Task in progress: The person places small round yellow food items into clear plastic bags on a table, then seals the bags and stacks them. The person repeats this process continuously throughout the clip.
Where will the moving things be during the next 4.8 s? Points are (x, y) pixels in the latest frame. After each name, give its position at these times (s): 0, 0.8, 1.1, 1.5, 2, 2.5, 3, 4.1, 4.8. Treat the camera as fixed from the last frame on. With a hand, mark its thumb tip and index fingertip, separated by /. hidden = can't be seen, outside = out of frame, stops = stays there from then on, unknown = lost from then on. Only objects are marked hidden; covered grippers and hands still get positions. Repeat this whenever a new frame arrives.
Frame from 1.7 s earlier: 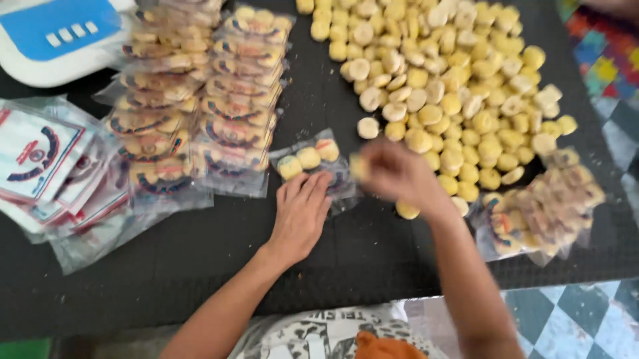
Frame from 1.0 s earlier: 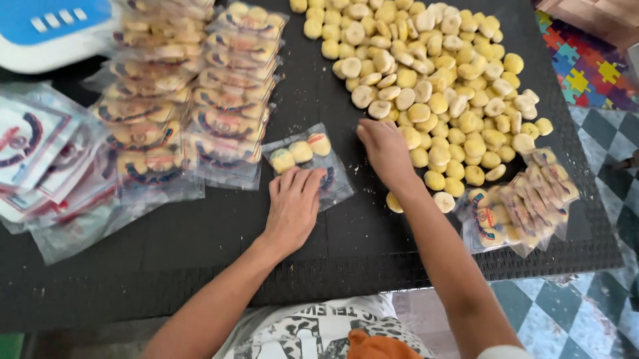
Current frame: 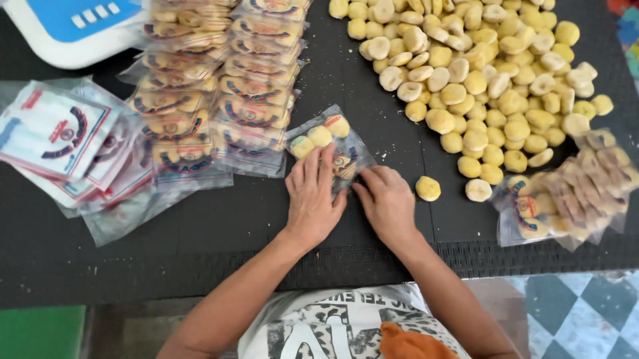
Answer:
round yellow cookie: (409, 91) (409, 91) (400, 98) (346, 189) (347, 180) (351, 175) (361, 172) hidden hidden
left hand: (342, 190)/(333, 146) (337, 180)/(337, 159) (339, 181)/(337, 165) (342, 182)/(340, 161) (337, 180)/(338, 164) (352, 176)/(353, 155) (352, 179)/(360, 154) (324, 170)/(322, 151) (320, 170)/(322, 170)
right hand: (355, 184)/(360, 172) (413, 104)/(423, 98) (396, 98)/(410, 87) (353, 195)/(355, 184) (344, 186)/(355, 167) (357, 172)/(359, 172) (358, 197)/(361, 197) (339, 171)/(346, 149) (366, 178)/(357, 171)

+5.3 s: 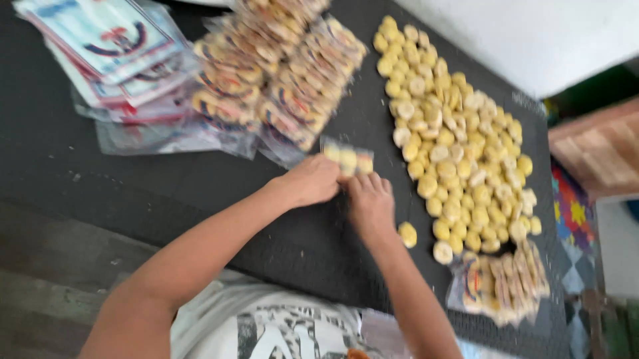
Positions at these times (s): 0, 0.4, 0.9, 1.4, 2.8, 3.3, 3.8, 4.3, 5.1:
clear printed plastic bag: (346, 165) (388, 76) (337, 26) stops
clear printed plastic bag: hidden hidden hidden hidden (309, 141) (389, 126) (350, 161) (350, 161) (352, 152)
round yellow cookie: hidden hidden hidden hidden (408, 129) (408, 129) (408, 129) (401, 128) (385, 183)
left hand: (333, 183)/(329, 186) (161, 72)/(159, 56) (133, 101)/(138, 81) (155, 97)/(149, 93) (323, 150)/(322, 151) (352, 154)/(336, 116) (333, 188)/(335, 177) (339, 194)/(352, 167) (360, 182)/(363, 168)
right hand: (347, 190)/(347, 188) (411, 37)/(407, 50) outside/(344, 5) (366, 55)/(362, 43) (340, 171)/(331, 173) (365, 172)/(364, 171) (349, 191)/(344, 177) (398, 129)/(416, 112) (375, 191)/(384, 179)

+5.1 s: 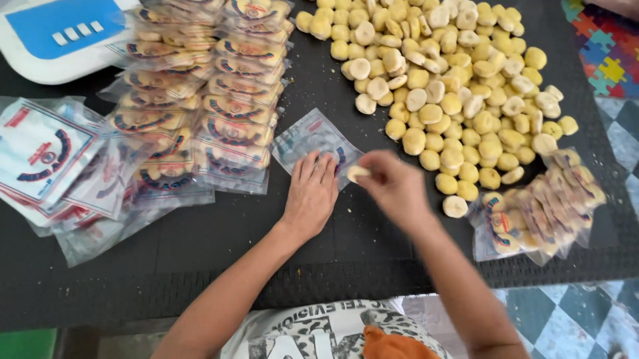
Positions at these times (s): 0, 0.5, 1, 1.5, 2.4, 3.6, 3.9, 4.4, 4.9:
clear printed plastic bag: (316, 150) (318, 152) (322, 154) (323, 152) (325, 157) (324, 151) (323, 152) (334, 151) (333, 152)
round yellow cookie: (414, 142) (414, 142) (394, 165) hidden hidden hidden hidden hidden hidden
round yellow cookie: hidden hidden hidden (435, 159) (367, 194) (346, 148) (342, 138) (344, 137) (352, 145)
left hand: (337, 178)/(335, 160) (340, 183)/(341, 158) (337, 179)/(344, 156) (347, 180)/(350, 156) (351, 177)/(351, 165) (311, 167)/(313, 157) (300, 165)/(306, 152) (321, 147)/(317, 127) (309, 153)/(308, 149)
right hand: (356, 180)/(360, 165) (350, 189)/(339, 181) (385, 172)/(395, 149) (355, 185)/(348, 184) (350, 202)/(374, 192) (354, 179)/(349, 161) (353, 179)/(345, 151) (354, 186)/(347, 152) (353, 192)/(350, 164)

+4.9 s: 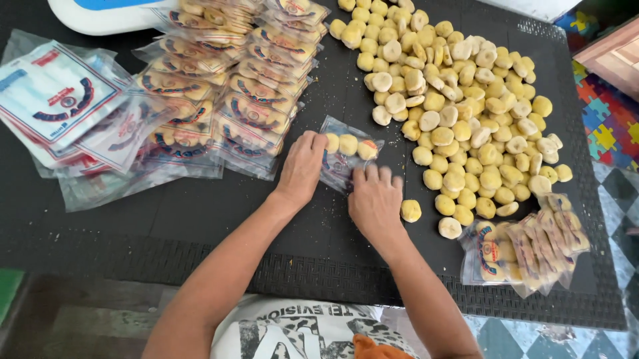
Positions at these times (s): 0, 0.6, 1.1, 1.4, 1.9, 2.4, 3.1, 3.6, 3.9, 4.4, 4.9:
clear printed plastic bag: (346, 155) (337, 153) (323, 147) (332, 148) (341, 153) (335, 158) (335, 161) (334, 162) (333, 160) (328, 161) (324, 149)
round yellow cookie: hidden hidden hidden hidden hidden (400, 176) (356, 194) hidden hidden hidden hidden
round yellow cookie: hidden hidden hidden hidden hidden (417, 163) (417, 163) (411, 165) (366, 203) (361, 198) (352, 167)
left hand: (324, 150)/(324, 146) (326, 155)/(328, 157) (320, 159)/(327, 146) (330, 170)/(341, 155) (347, 187)/(352, 170) (355, 188)/(356, 169) (348, 186)/(356, 166) (360, 195)/(363, 177) (354, 190)/(364, 176) (354, 192)/(358, 180) (346, 183)/(346, 169)
right hand: (358, 196)/(360, 169) (344, 161)/(343, 124) (353, 179)/(349, 145) (373, 73)/(393, 51) (377, 163)/(384, 158) (348, 192)/(345, 183) (364, 193)/(364, 191) (406, 164)/(410, 159) (375, 200)/(375, 196) (354, 208)/(365, 183) (342, 182)/(350, 174)

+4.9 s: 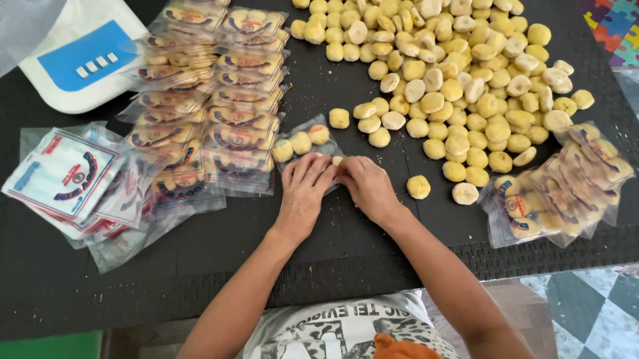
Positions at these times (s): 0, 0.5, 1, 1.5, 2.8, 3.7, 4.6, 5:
clear printed plastic bag: (308, 153) (313, 147) (319, 150) (316, 152) (313, 155) (304, 130) (241, 10) (241, 10)
round yellow cookie: (337, 163) (344, 160) (351, 163) hidden hidden hidden hidden hidden
left hand: (335, 180)/(333, 166) (344, 169)/(339, 152) (347, 178)/(341, 155) (343, 174)/(339, 151) (301, 189)/(300, 191) (170, 176)/(170, 161) (141, 234)/(131, 239) (117, 215)/(120, 215)
right hand: (336, 178)/(341, 168) (347, 167)/(349, 171) (364, 167)/(366, 167) (357, 174)/(361, 178) (308, 180)/(302, 161) (320, 108)/(307, 104) (274, 0)/outside (272, 53)/(266, 21)

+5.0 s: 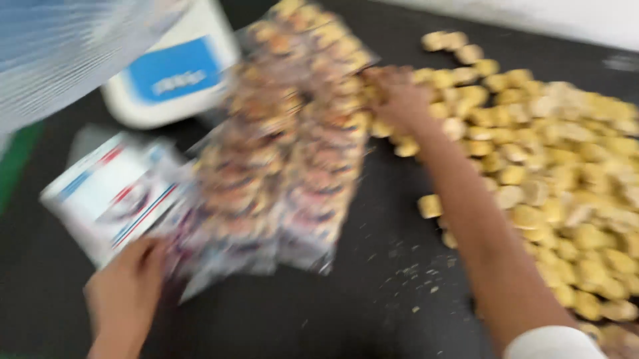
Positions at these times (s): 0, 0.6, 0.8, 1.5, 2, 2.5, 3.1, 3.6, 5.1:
clear printed plastic bag: hidden (185, 250) (187, 238) (323, 289) (387, 298) (382, 293) (405, 276) (397, 279) (391, 244)
plain clear plastic bag: hidden hidden hidden (367, 319) (450, 317) (454, 326) outside stops
round yellow cookie: (495, 314) (495, 314) (495, 314) (495, 314) (482, 318) (468, 323) (470, 340) stops
left hand: (161, 249)/(162, 245) (182, 245)/(177, 249) (188, 245)/(165, 254) (314, 284)/(313, 279) (349, 293)/(356, 281) (346, 292)/(350, 283) (361, 291)/(364, 285) (375, 306)/(366, 301) (395, 278)/(396, 256)
right hand: (364, 107)/(367, 72) (370, 180)/(366, 160) (361, 207)/(360, 191) (368, 273)/(369, 267) (510, 305)/(506, 291) (446, 329)/(460, 293) outside/(406, 305) (384, 317)/(381, 300) (419, 307)/(424, 286)

